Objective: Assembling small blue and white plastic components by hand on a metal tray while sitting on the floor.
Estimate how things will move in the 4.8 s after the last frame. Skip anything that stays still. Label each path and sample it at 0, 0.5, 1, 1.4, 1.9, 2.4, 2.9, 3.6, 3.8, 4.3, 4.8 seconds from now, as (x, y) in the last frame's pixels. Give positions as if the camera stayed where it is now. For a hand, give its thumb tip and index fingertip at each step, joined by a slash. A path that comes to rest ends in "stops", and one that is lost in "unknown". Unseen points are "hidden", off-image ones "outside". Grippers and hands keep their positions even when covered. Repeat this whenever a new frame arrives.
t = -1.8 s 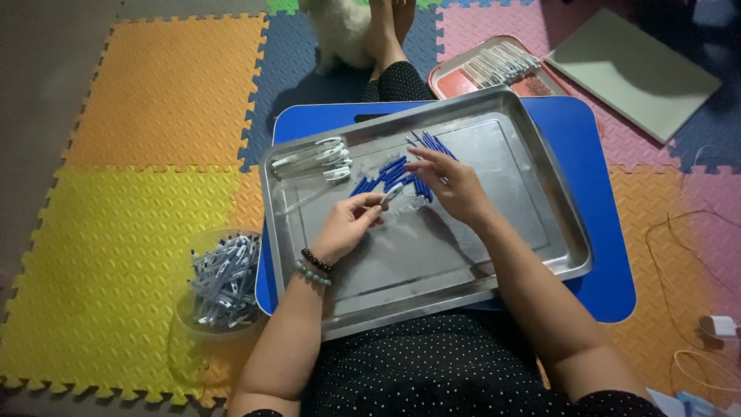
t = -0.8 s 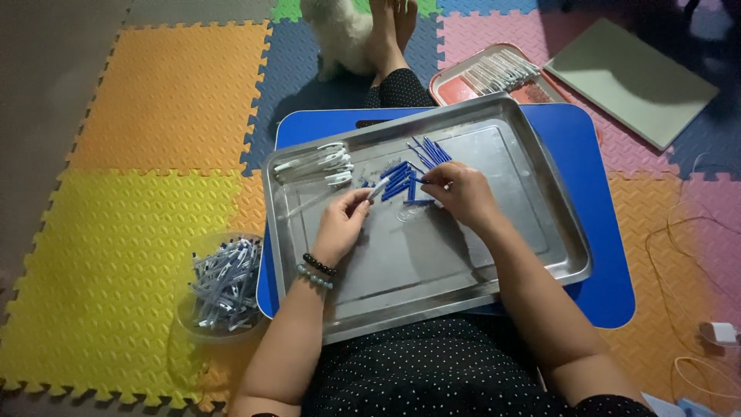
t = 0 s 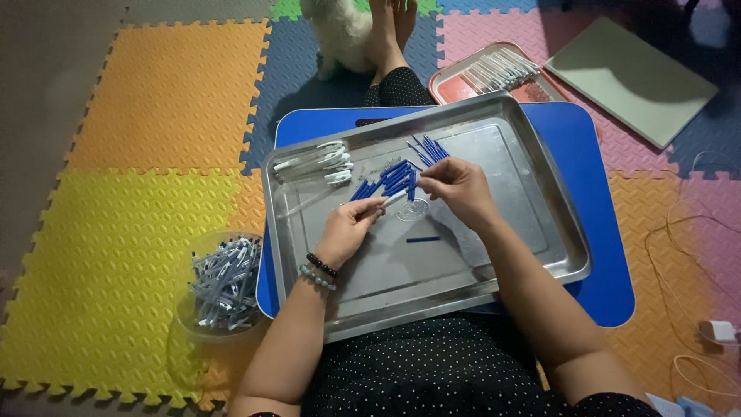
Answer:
clear pen barrel with white clip: (390, 202) (388, 198) (388, 198) (390, 198) (391, 201) (389, 200) (212, 221) hidden hidden hidden hidden
clear pen barrel with white clip: hidden hidden hidden hidden hidden hidden hidden (334, 186) (335, 186) (384, 191) (390, 196)
left hand: (379, 215)/(385, 202) (377, 212)/(381, 205) (375, 209)/(382, 204) (377, 213)/(381, 205) (380, 214)/(383, 206) (377, 214)/(381, 206) (213, 238)/(209, 234) (316, 191)/(326, 183) (328, 186)/(330, 180) (373, 206)/(379, 197) (375, 211)/(380, 203)
right hand: (420, 182)/(423, 173) (420, 180)/(420, 178) (421, 179)/(417, 174) (413, 188)/(412, 188) (411, 192)/(406, 190) (410, 191)/(404, 186) (398, 194)/(403, 194) (416, 185)/(414, 181) (421, 180)/(419, 174) (414, 177)/(414, 172) (410, 182)/(407, 179)

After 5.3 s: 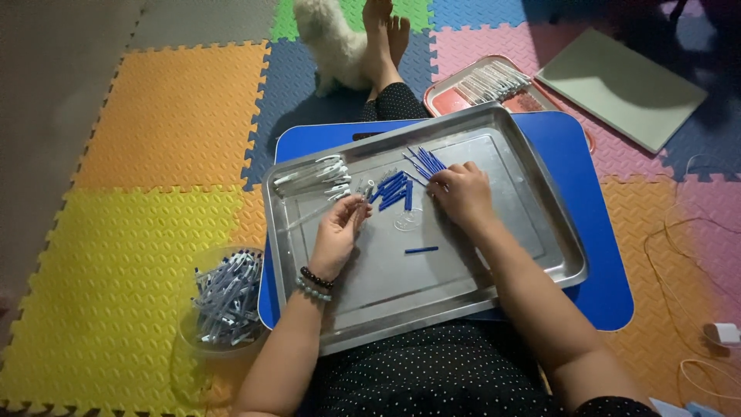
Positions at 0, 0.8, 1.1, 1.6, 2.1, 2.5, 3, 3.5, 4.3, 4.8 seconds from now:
clear pen barrel with white clip: (365, 197) (374, 199) (389, 217) (365, 197) (378, 200) (379, 203) (385, 209) stops
short blue plastic tube: (421, 250) (421, 250) (421, 250) (421, 250) (410, 194) hidden hidden hidden hidden hidden
thin blue ink refill: (437, 183) (404, 182) hidden hidden hidden hidden hidden hidden hidden hidden
left hand: (360, 208)/(366, 197) (363, 215)/(368, 205) (374, 230)/(382, 221) (358, 212)/(364, 203) (365, 217)/(370, 208) (365, 219)/(372, 210) (369, 223)/(375, 214) stops
right hand: (430, 185)/(432, 182) (417, 181)/(414, 177) (414, 189)/(412, 189) (425, 252)/(425, 235) (418, 202)/(413, 195) (417, 198)/(406, 170) (412, 195)/(412, 170) (416, 184)/(418, 173) (412, 201)/(411, 204) (408, 206)/(406, 209)

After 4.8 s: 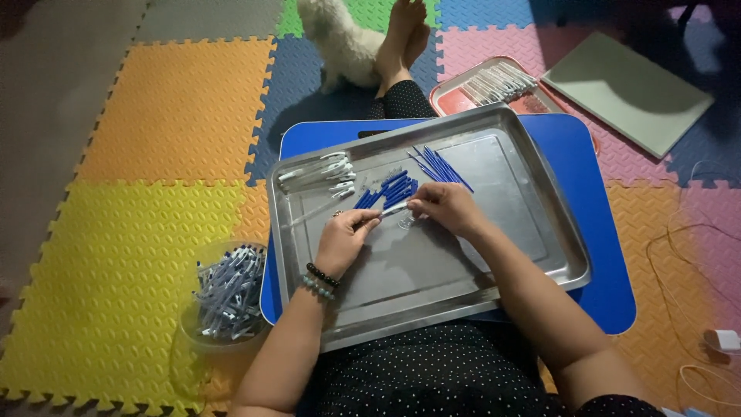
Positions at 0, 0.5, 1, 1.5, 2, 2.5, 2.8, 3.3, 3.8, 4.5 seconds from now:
clear pen barrel with white clip: (391, 210) (392, 210) (392, 211) (300, 179) (259, 245) (213, 317) (184, 363) (184, 363) (230, 254) (265, 173)
clear pen barrel with white clip: (329, 202) (329, 202) (329, 202) (329, 202) (329, 202) (345, 195) (377, 200) (379, 207) (455, 190) (595, 200)
left hand: (375, 222)/(380, 216) (376, 224)/(380, 220) (378, 225)/(383, 220) (291, 197)/(294, 185) (222, 240)/(210, 228) (332, 212)/(333, 200) (361, 220)/(366, 207) (359, 226)/(367, 216) (376, 189)/(379, 176) (271, 186)/(274, 187)
right hand: (412, 204)/(410, 207) (413, 203)/(411, 206) (412, 206)/(411, 207) (408, 190)/(403, 177) (407, 189)/(413, 189) (421, 185)/(418, 180) (409, 189)/(407, 183) (400, 197)/(399, 193) (478, 194)/(477, 182) (648, 189)/(654, 182)

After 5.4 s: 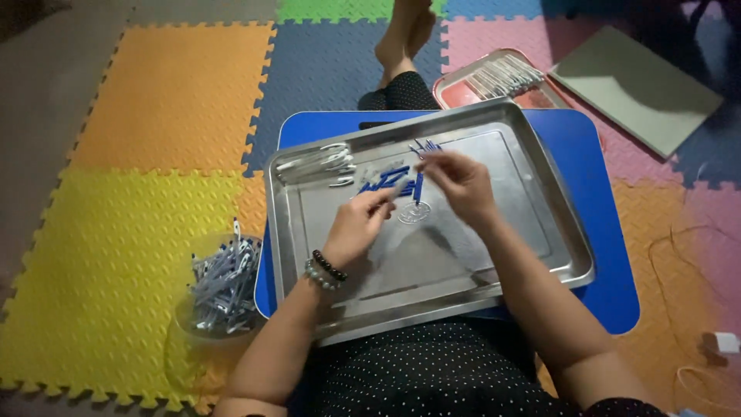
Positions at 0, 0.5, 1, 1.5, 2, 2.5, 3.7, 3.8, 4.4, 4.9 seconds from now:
clear pen barrel with white clip: (391, 192) (346, 201) (362, 199) (367, 205) (371, 211) (343, 195) (369, 209) stops
thin blue ink refill: hidden (425, 173) (401, 173) (390, 183) hidden hidden hidden hidden hidden hidden
left hand: (389, 204)/(394, 192) (343, 200)/(349, 190) (361, 208)/(363, 199) (364, 214)/(367, 205) (370, 220)/(374, 210) (344, 207)/(346, 191) (360, 223)/(365, 214) stops
right hand: (422, 170)/(421, 155) (427, 176)/(432, 175) (415, 166)/(411, 164) (404, 173)/(398, 171) (390, 188)/(385, 191) (388, 198)/(389, 193) (400, 186)/(398, 180) (403, 187)/(402, 183) (391, 201)/(390, 201) (389, 199)/(387, 199)

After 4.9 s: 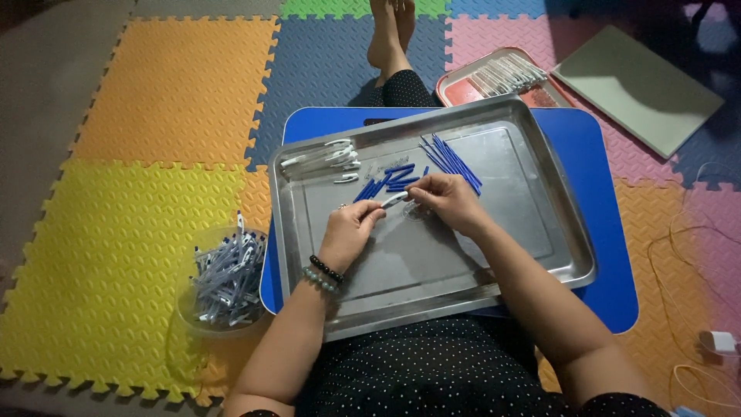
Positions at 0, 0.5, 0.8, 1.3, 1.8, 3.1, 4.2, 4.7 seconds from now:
clear pen barrel with white clip: (391, 202) (215, 226) hidden hidden hidden hidden hidden hidden
clear pen barrel with white clip: (340, 180) (340, 180) (340, 180) (350, 182) (393, 197) (367, 188) (388, 201) (372, 187)
thin blue ink refill: hidden hidden hidden hidden hidden (450, 163) (426, 165) hidden
left hand: (380, 212)/(382, 208) (219, 243)/(214, 243) (217, 238)/(208, 230) (343, 187)/(342, 182) (382, 205)/(388, 199) (364, 193)/(372, 186) (376, 209)/(383, 200) (365, 195)/(373, 187)
right hand: (410, 193)/(408, 193) (381, 217)/(367, 211) (378, 216)/(378, 216) (430, 185)/(426, 176) (415, 187)/(412, 182) (453, 173)/(455, 170) (442, 162)/(439, 159) (430, 192)/(428, 191)

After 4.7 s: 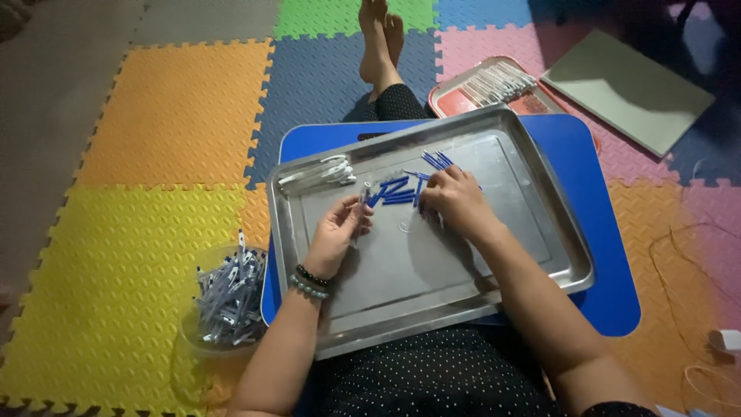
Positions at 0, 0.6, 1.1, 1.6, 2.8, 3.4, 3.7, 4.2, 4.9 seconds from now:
clear pen barrel with white clip: (364, 199) (388, 215) (388, 214) (389, 217) (390, 216) (394, 211) (395, 213) (369, 199) hidden
left hand: (358, 207)/(367, 199) (382, 228)/(387, 213) (381, 226)/(386, 212) (379, 229)/(384, 222) (379, 228)/(383, 222) (373, 228)/(380, 224) (375, 228)/(383, 227) (346, 220)/(353, 216) (212, 283)/(205, 268)
right hand: (423, 201)/(421, 200) (422, 182)/(422, 171) (418, 187)/(419, 177) (418, 194)/(415, 195) (406, 208)/(407, 214) (414, 197)/(414, 205) (414, 197)/(412, 200) (417, 191)/(413, 193) (377, 200)/(375, 198)

